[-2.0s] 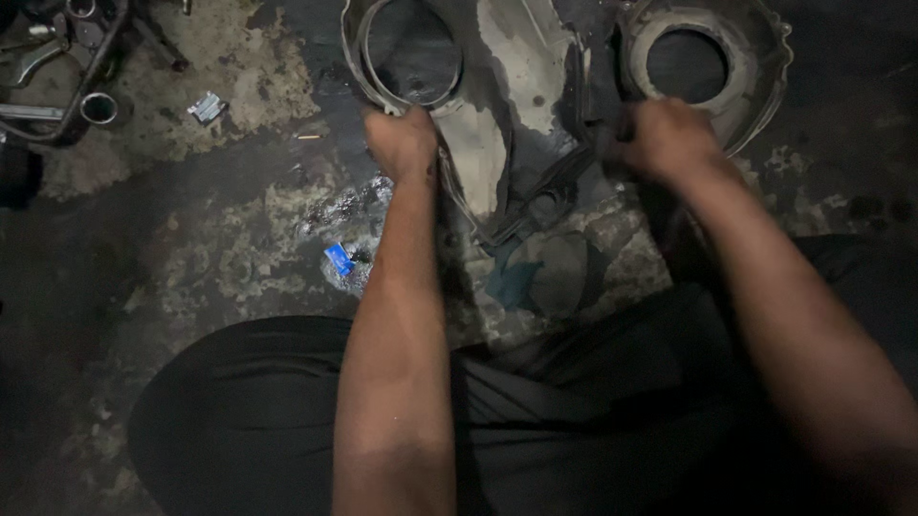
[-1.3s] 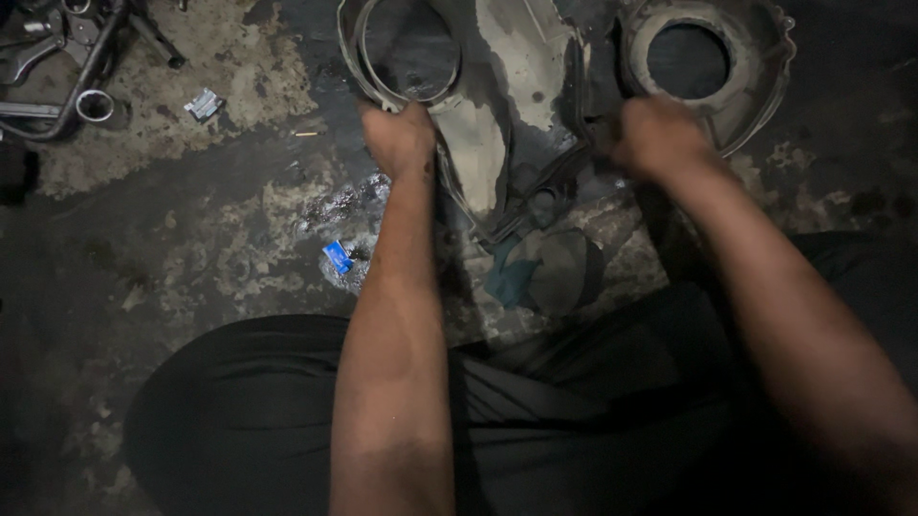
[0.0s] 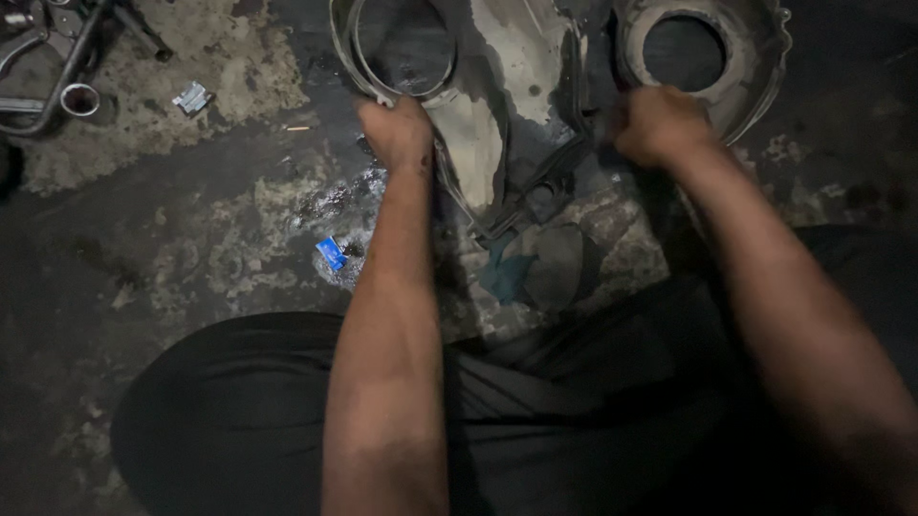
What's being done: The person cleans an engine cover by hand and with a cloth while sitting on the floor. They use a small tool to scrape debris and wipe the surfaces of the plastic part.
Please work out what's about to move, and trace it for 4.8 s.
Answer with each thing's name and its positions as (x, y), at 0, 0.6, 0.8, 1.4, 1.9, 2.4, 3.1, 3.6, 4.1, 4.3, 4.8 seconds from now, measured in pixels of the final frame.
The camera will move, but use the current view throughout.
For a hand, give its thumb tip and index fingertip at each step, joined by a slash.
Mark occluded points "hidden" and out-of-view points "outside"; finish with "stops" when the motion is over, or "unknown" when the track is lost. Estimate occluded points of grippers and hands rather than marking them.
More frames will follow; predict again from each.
large grey plastic engine cover: (470, 80) (475, 80) (473, 78) (477, 76) (470, 78) (472, 81) (462, 78) (446, 71) (442, 61) (441, 58) (437, 69)
small green-handled screwdriver: (597, 112) hidden hidden hidden (609, 127) (607, 129) (593, 178) (588, 159) (581, 159) (575, 153) (577, 137)
left hand: (403, 97)/(371, 93) (409, 92)/(374, 87) (407, 95)/(372, 89) (410, 93)/(377, 93) (408, 93)/(363, 91) (414, 97)/(351, 96) (401, 93)/(344, 97) (382, 104)/(308, 103) (386, 103)/(304, 95) (389, 106)/(312, 101) (395, 116)/(311, 121)
right hand: (616, 142)/(634, 128) (597, 161)/(604, 150) (584, 171)/(586, 148) (606, 130)/(623, 125) (605, 143)/(629, 123) (604, 171)/(619, 158) (599, 178)/(607, 171) (586, 161)/(598, 155) (582, 162)/(588, 164) (575, 153)/(597, 169) (577, 141)/(596, 162)

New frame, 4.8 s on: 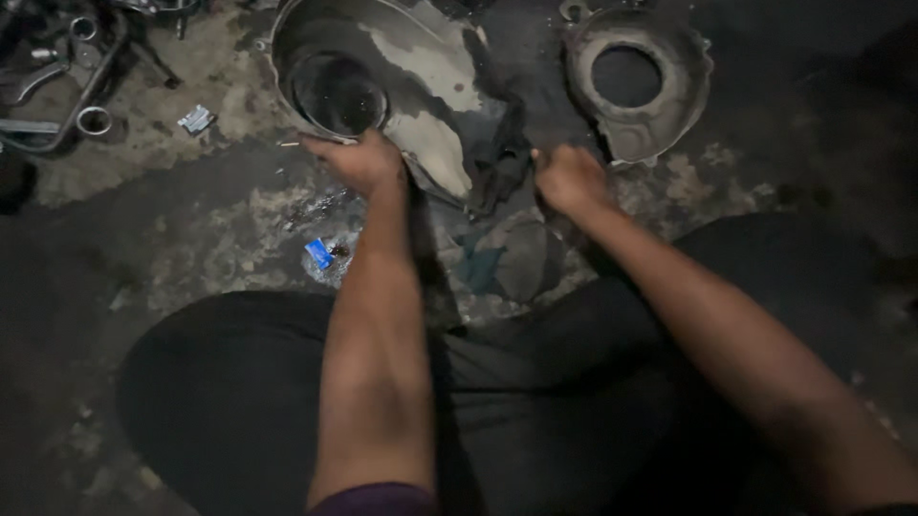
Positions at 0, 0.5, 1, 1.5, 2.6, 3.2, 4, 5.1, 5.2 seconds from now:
small green-handled screwdriver: (536, 153) (572, 131) (553, 155) (550, 146) (545, 159) (543, 158) (551, 149) (545, 148) (543, 149)
right hand: (536, 156)/(556, 176) (566, 130)/(576, 126) (551, 161)/(555, 153) (546, 152)/(554, 148) (540, 165)/(546, 159) (539, 159)/(541, 155) (549, 155)/(554, 146) stops

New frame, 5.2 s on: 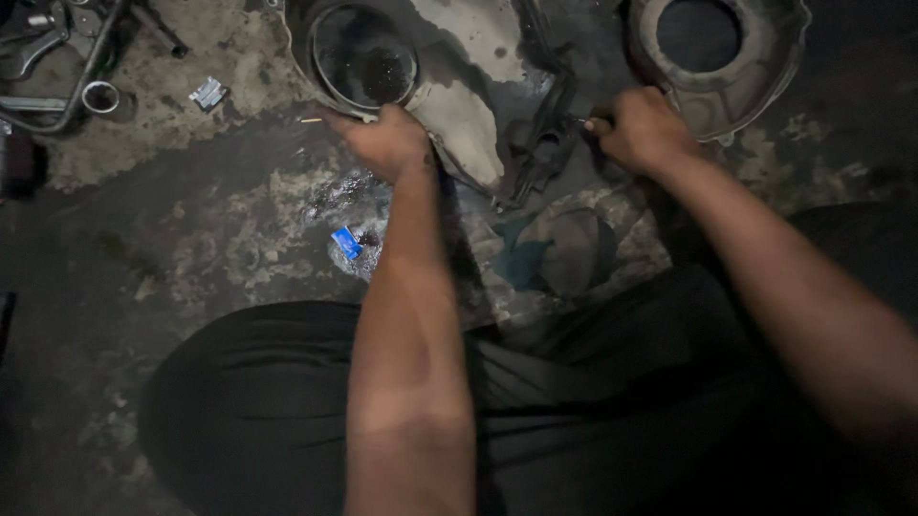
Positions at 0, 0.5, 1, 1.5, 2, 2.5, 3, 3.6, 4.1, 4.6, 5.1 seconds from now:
large grey plastic engine cover: (439, 62) (440, 60) (443, 58) (445, 61) (439, 59) (457, 51) stops
small green-handled screwdriver: (590, 122) (594, 132) (592, 129) (592, 123) (606, 125) (616, 110) (647, 114) (644, 105) (635, 106) (620, 127) (617, 156)
grey and teal cloth rag: (555, 249) (555, 249) (555, 249) (555, 249) (555, 249) (555, 249) (560, 264) (567, 251) (548, 187) (544, 179) (545, 203)
left hand: (389, 110)/(311, 104) (392, 114)/(313, 105) (392, 114)/(311, 104) (393, 109)/(314, 101) (393, 108)/(307, 102) (391, 36)/(357, 19) (537, 256)/(529, 239) (554, 197)/(542, 192) (498, 102)/(500, 96) (519, 121)/(520, 89) (551, 139)/(548, 115)
right hand: (591, 126)/(594, 120) (598, 135)/(601, 128) (594, 134)/(604, 129) (599, 137)/(606, 131) (612, 127)/(626, 123) (610, 104)/(617, 98) (604, 108)/(607, 97) (587, 101)/(594, 91) (582, 106)/(587, 97) (581, 123)/(577, 107) (584, 155)/(569, 136)

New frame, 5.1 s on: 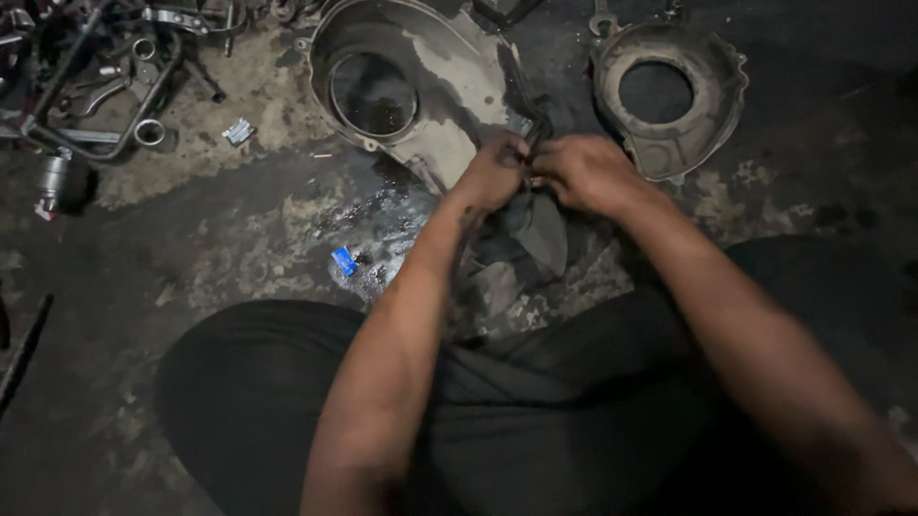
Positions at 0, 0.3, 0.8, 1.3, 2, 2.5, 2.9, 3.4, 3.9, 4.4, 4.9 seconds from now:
small green-handled screwdriver: (536, 173) (587, 144) (582, 160) (573, 184) (573, 184) (573, 184) (573, 184) (583, 186) (578, 182) (578, 159) (573, 123)
grey and teal cloth rag: (525, 229) (528, 242) (532, 231) (512, 181) (522, 207) (482, 226) (521, 278) stops
left hand: (529, 173)/(527, 152) (507, 170)/(503, 163) (529, 152)/(527, 143) (457, 123)/(456, 128) (449, 111)/(463, 116) (432, 93)/(442, 92) (404, 97)/(412, 96) (422, 122)/(348, 104) (429, 152)/(355, 117) stops
right hand: (550, 184)/(537, 168) (592, 151)/(587, 137) (561, 155)/(569, 110) (495, 192)/(504, 184) (552, 187)/(550, 193) (483, 256)/(476, 240) (550, 245)/(545, 249) (613, 193)/(617, 187) (607, 185)/(612, 182) (584, 172)/(583, 159) (577, 112)/(586, 115)

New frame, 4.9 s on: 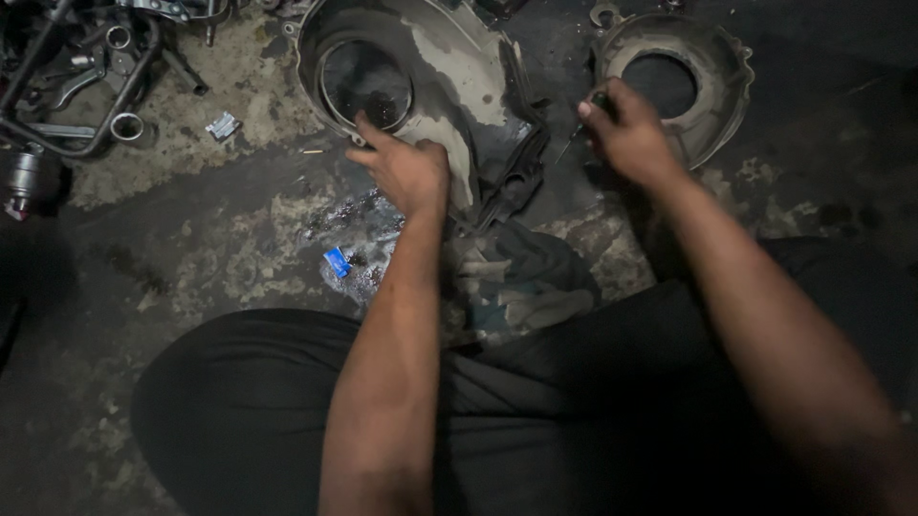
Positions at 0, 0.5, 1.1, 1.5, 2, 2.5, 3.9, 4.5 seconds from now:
small green-handled screwdriver: (584, 120) (565, 138) (569, 136) (575, 122) (558, 150) (563, 143) (586, 119) (580, 124)
left hand: (423, 145)/(349, 113) (424, 141)/(354, 113) (424, 140)/(358, 116) (418, 133)/(357, 118) (431, 130)/(367, 109) (427, 136)/(362, 115) (433, 134)/(354, 125) (441, 141)/(396, 127)
right hand: (581, 108)/(589, 111) (567, 114)/(583, 115) (578, 111)/(588, 109) (592, 100)/(595, 107) (574, 128)/(579, 127) (582, 109)/(585, 117) (621, 84)/(624, 94) (591, 104)/(604, 102)

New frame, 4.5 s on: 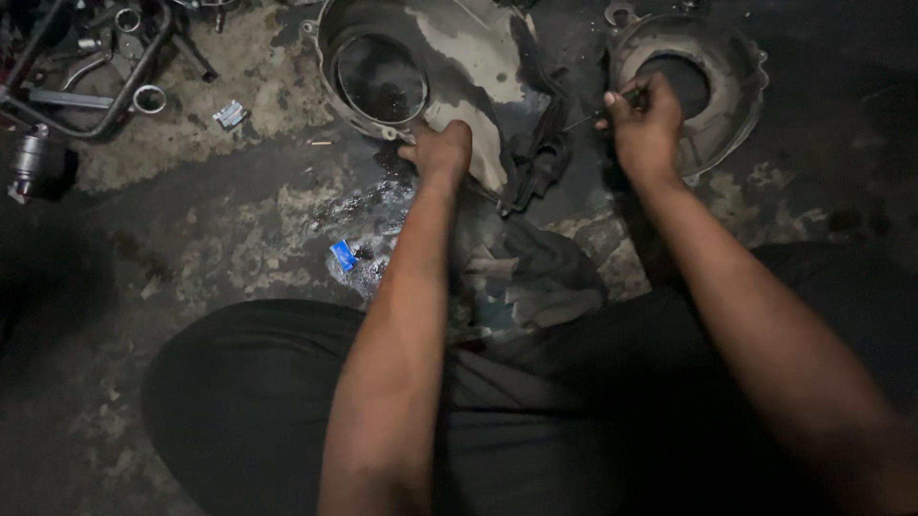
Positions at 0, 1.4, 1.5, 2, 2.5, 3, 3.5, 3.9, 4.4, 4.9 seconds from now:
large grey plastic engine cover: (448, 83) (452, 65) (453, 72) (451, 82) (476, 72) stops
small green-handled screwdriver: (602, 112) (619, 84) (627, 85) (625, 88) (592, 112) (622, 89) (599, 105) (583, 131) (577, 147) (567, 134)
left hand: (457, 127)/(410, 112) (432, 133)/(353, 98) (430, 141)/(357, 116) (427, 147)/(361, 130) (444, 103)/(380, 85) (444, 127)/(398, 112) (452, 128)/(392, 97) stops
right hand: (610, 94)/(624, 92) (634, 74)/(636, 59) (636, 72)/(640, 58) (635, 76)/(641, 64) (576, 105)/(594, 98) (606, 81)/(622, 93) (583, 102)/(605, 102) (576, 140)/(604, 117) (577, 156)/(600, 167) (571, 145)/(589, 153)

